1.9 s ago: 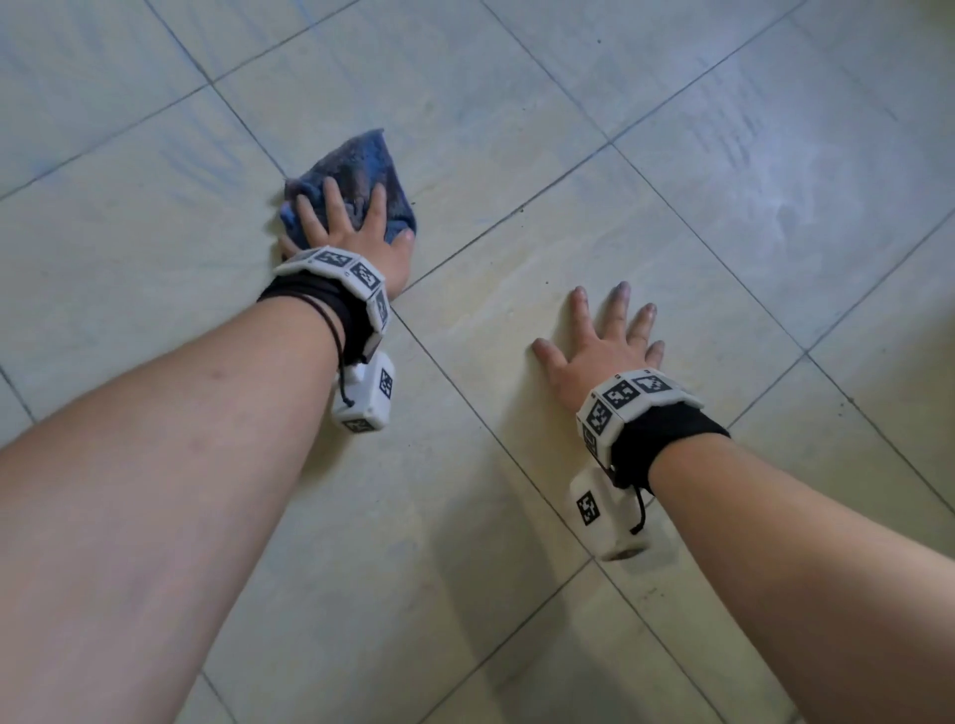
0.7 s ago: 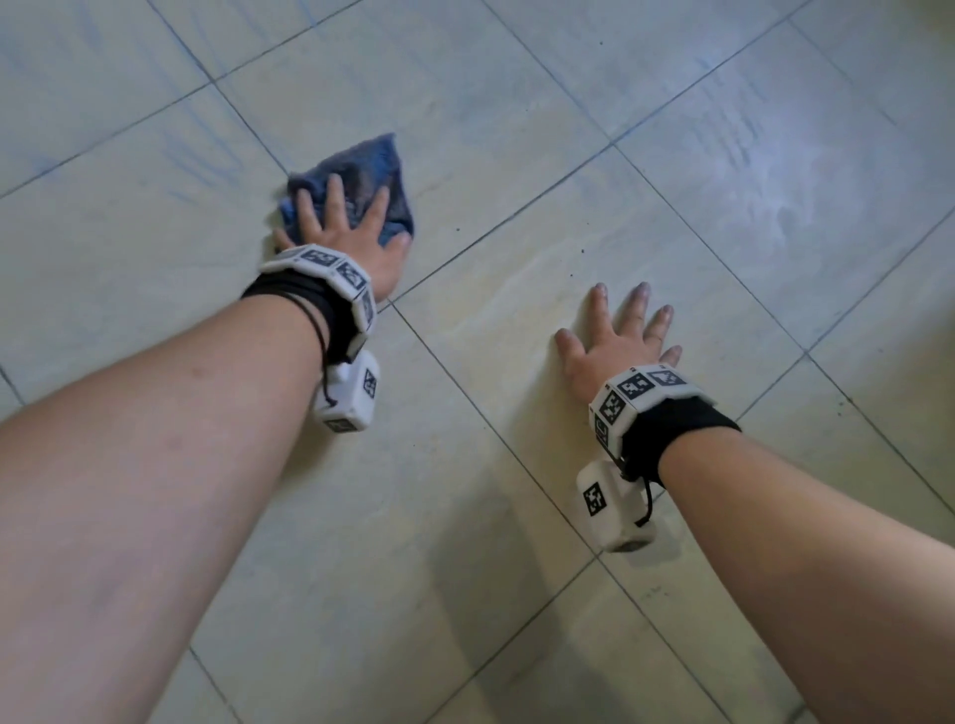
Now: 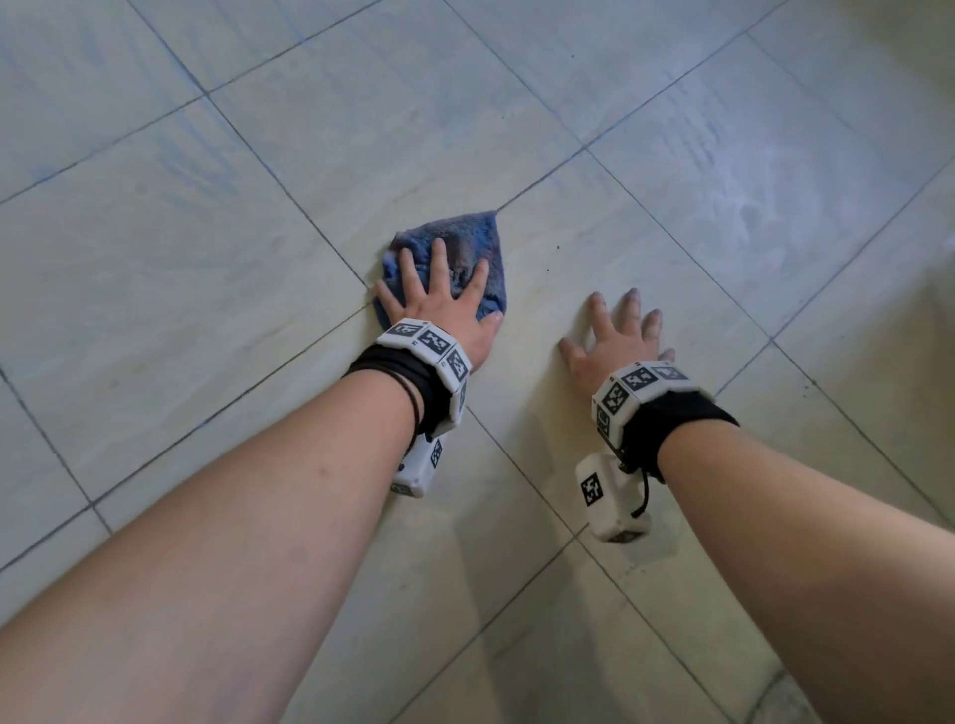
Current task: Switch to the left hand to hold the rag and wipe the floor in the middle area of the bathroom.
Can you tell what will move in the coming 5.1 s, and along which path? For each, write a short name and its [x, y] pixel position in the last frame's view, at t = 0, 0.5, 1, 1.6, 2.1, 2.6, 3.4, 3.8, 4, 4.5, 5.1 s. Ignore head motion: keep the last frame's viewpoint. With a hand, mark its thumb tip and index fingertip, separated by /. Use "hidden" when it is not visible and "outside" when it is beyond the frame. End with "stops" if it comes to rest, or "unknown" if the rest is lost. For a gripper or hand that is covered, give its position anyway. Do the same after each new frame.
blue rag: [448, 261] [543, 223] [566, 173] [564, 170] [587, 116] [582, 171] [545, 96] [628, 155] [622, 137] [585, 148] [595, 107]
left hand: [501, 306]/[483, 255] [592, 272]/[578, 224] [620, 220]/[595, 177] [621, 216]/[594, 171] [624, 166]/[613, 126] [618, 223]/[613, 174] [576, 146]/[557, 107] [662, 206]/[656, 161] [655, 186]/[647, 144] [623, 197]/[609, 152] [632, 162]/[617, 120]
right hand: [563, 342]/[593, 296] [626, 305]/[652, 266] [628, 246]/[664, 208] [625, 244]/[661, 205] [625, 244]/[665, 207] [647, 249]/[680, 217] [665, 248]/[697, 220] [663, 244]/[697, 216] stops

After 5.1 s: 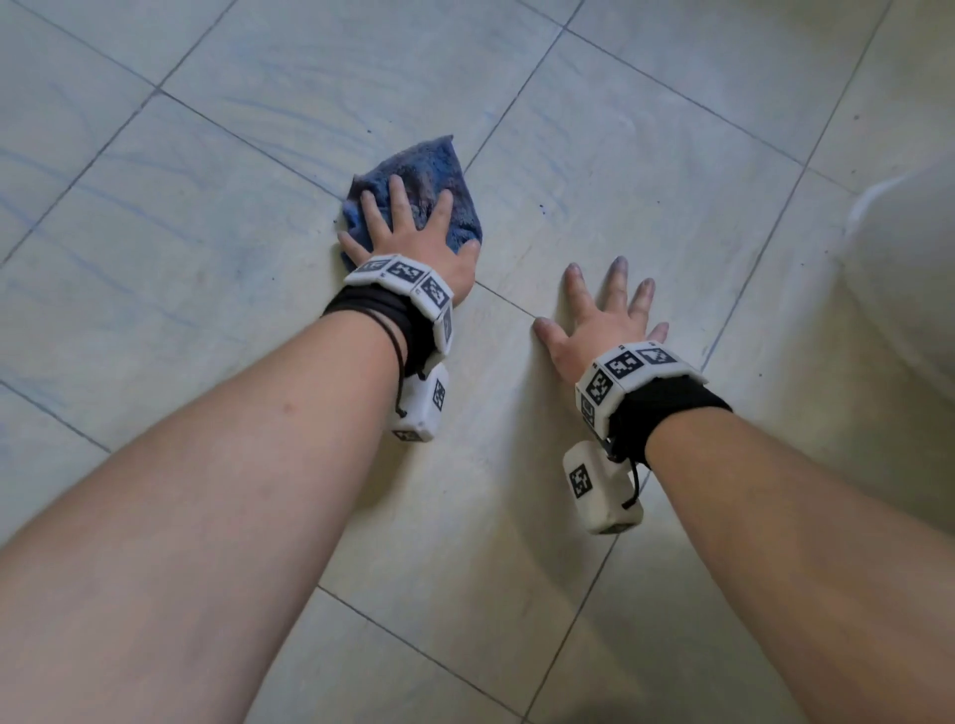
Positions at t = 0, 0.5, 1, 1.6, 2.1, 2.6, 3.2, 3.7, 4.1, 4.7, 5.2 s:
blue rag: [412, 191] [431, 181] [425, 219] [503, 231] [557, 162] [422, 201] [403, 186] [407, 179] [413, 174] [469, 90] [470, 92]
left hand: [475, 242]/[445, 191] [497, 231]/[466, 179] [488, 268]/[453, 214] [557, 283]/[544, 228] [615, 219]/[598, 168] [480, 245]/[460, 195] [462, 236]/[443, 179] [472, 230]/[446, 170] [479, 221]/[454, 166] [539, 138]/[502, 90] [530, 146]/[505, 90]
right hand: [539, 320]/[570, 266] [538, 318]/[566, 266] [544, 327]/[569, 268] [594, 323]/[642, 264] [588, 318]/[638, 253] [576, 308]/[633, 250] [455, 346]/[515, 258] [451, 347]/[513, 258] [475, 292]/[530, 203] [484, 240]/[539, 152] [538, 210]/[601, 127]

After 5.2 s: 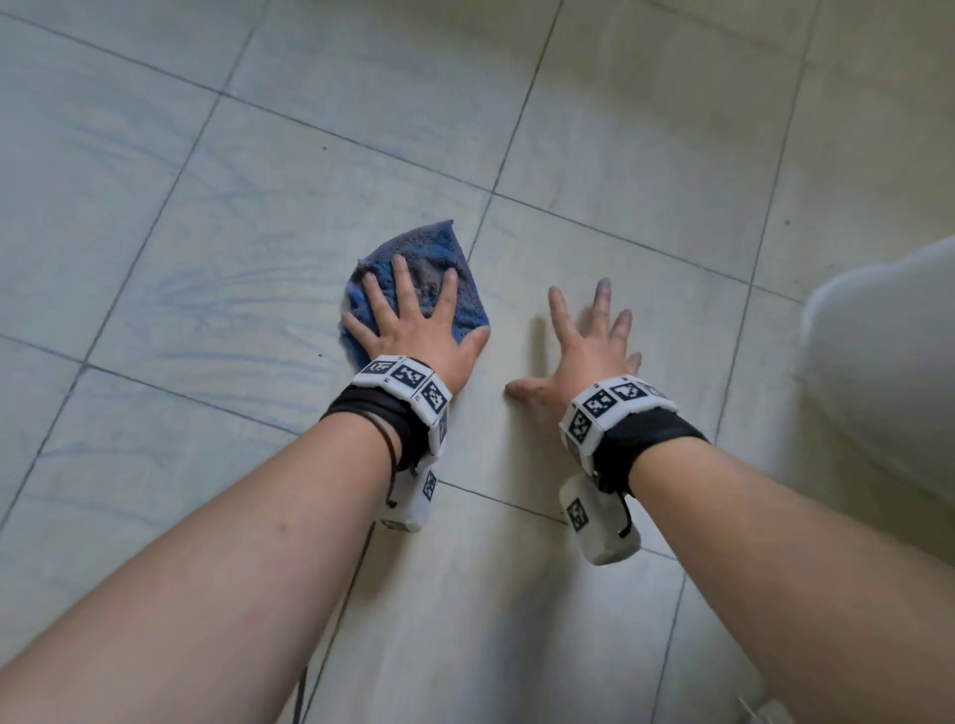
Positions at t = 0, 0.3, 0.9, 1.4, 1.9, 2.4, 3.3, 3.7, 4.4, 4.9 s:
blue rag: [415, 279] [416, 283] [506, 240] [379, 180] [454, 229] [468, 154] [327, 168] [411, 245] [367, 274] [341, 265]
left hand: [487, 323]/[449, 264] [489, 328]/[454, 267] [553, 286]/[549, 240] [433, 224]/[410, 179] [511, 275]/[499, 224] [524, 197]/[511, 148] [391, 203]/[361, 157] [464, 293]/[453, 239] [420, 315]/[405, 261] [405, 302]/[375, 250]
right hand: [508, 385]/[552, 286] [552, 369]/[618, 282] [536, 348]/[596, 264] [536, 350]/[593, 260] [528, 337]/[586, 258] [488, 290]/[564, 210] [481, 275]/[560, 203] [492, 299]/[536, 238] [468, 320]/[501, 260] [463, 354]/[483, 290]

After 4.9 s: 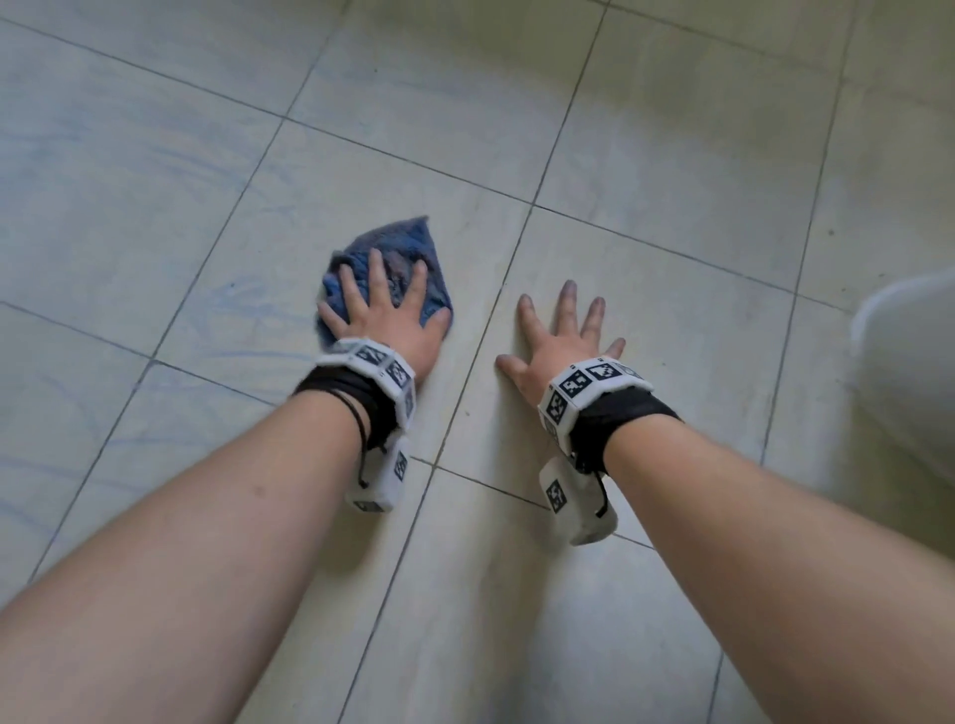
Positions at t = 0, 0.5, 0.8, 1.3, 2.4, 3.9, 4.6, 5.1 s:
blue rag: [386, 272] [316, 259] [360, 271] [361, 254] [266, 316] [309, 307] [326, 427] [216, 369]
left hand: [446, 308]/[418, 259] [375, 286]/[343, 246] [418, 304]/[397, 254] [420, 286]/[392, 239] [341, 329]/[303, 292] [373, 338]/[343, 293] [404, 443]/[354, 393] [288, 381]/[249, 348]
right hand: [501, 359]/[521, 297] [478, 347]/[511, 286] [447, 338]/[497, 270] [445, 340]/[495, 269] [405, 388]/[431, 316] [461, 397]/[496, 314] [456, 416]/[464, 356] [457, 417]/[464, 355]

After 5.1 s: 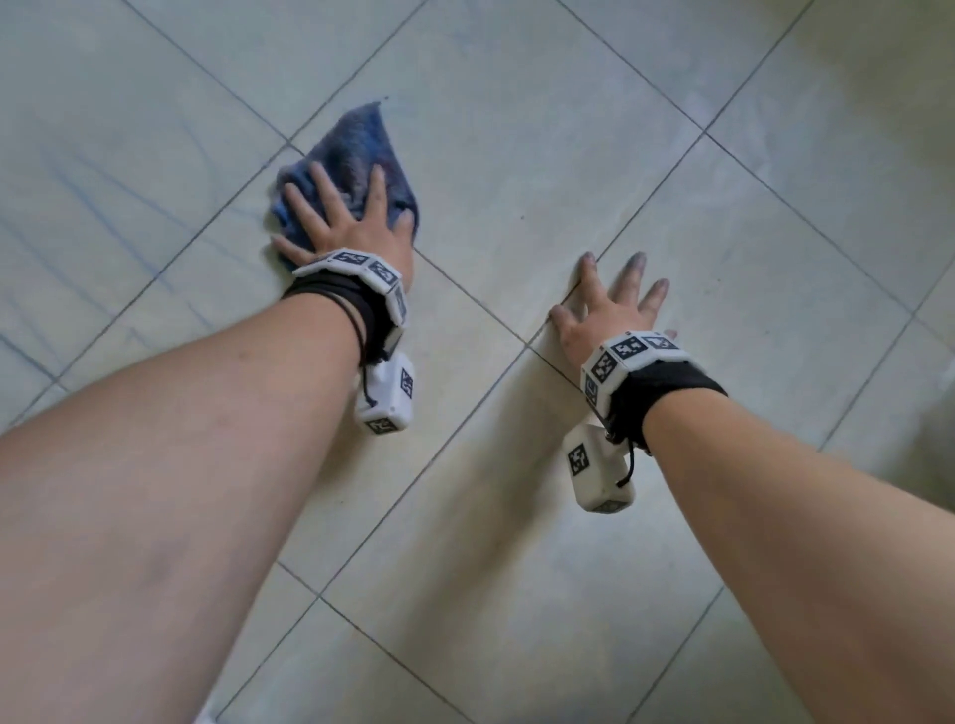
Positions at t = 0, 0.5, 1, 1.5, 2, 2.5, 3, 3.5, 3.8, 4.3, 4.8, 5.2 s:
blue rag: [348, 176] [317, 333] [339, 317] [286, 330] [283, 408] [259, 441] [91, 619] [88, 567] [132, 474] [153, 445] [87, 497] [180, 442]
left hand: [410, 216]/[381, 169] [389, 365]/[345, 309] [412, 344]/[370, 291] [365, 362]/[320, 309] [362, 427]/[307, 379] [338, 469]/[285, 415] [195, 599]/[120, 574] [184, 534]/[102, 523] [231, 457]/[155, 431] [239, 452]/[180, 411] [189, 485]/[114, 458] [273, 452]/[211, 401]
right hand: [556, 312]/[581, 257] [447, 322]/[494, 257] [454, 329]/[492, 262] [458, 327]/[494, 258] [375, 383]/[402, 309] [348, 396]/[378, 332] [268, 488]/[272, 412] [274, 496]/[265, 427] [292, 499]/[275, 429] [289, 499]/[276, 427] [308, 467]/[320, 370] [315, 477]/[322, 369]

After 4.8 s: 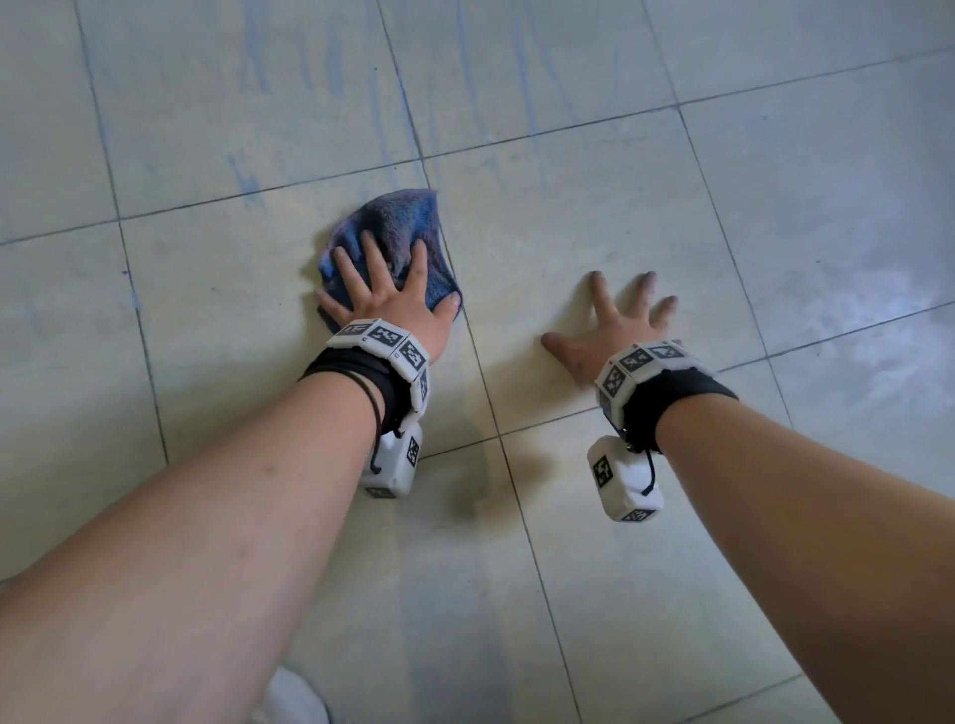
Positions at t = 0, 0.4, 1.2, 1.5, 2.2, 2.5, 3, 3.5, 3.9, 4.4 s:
blue rag: [388, 251] [469, 257] [501, 247] [546, 269] [583, 219] [512, 231] [393, 222] [420, 199] [414, 226] [246, 280]
left hand: [456, 292]/[418, 238] [529, 308]/[508, 244] [546, 308]/[535, 242] [595, 332]/[584, 263] [624, 277]/[610, 220] [549, 289]/[539, 231] [445, 277]/[427, 217] [481, 252]/[456, 192] [468, 278]/[447, 219] [330, 307]/[277, 261]
right hand: [543, 338]/[592, 275] [540, 350]/[592, 275] [589, 347]/[647, 285] [639, 352]/[694, 307] [645, 368]/[714, 317] [640, 363]/[691, 316] [502, 318]/[539, 262] [494, 311]/[562, 250] [493, 312]/[559, 250] [411, 310]/[473, 244]

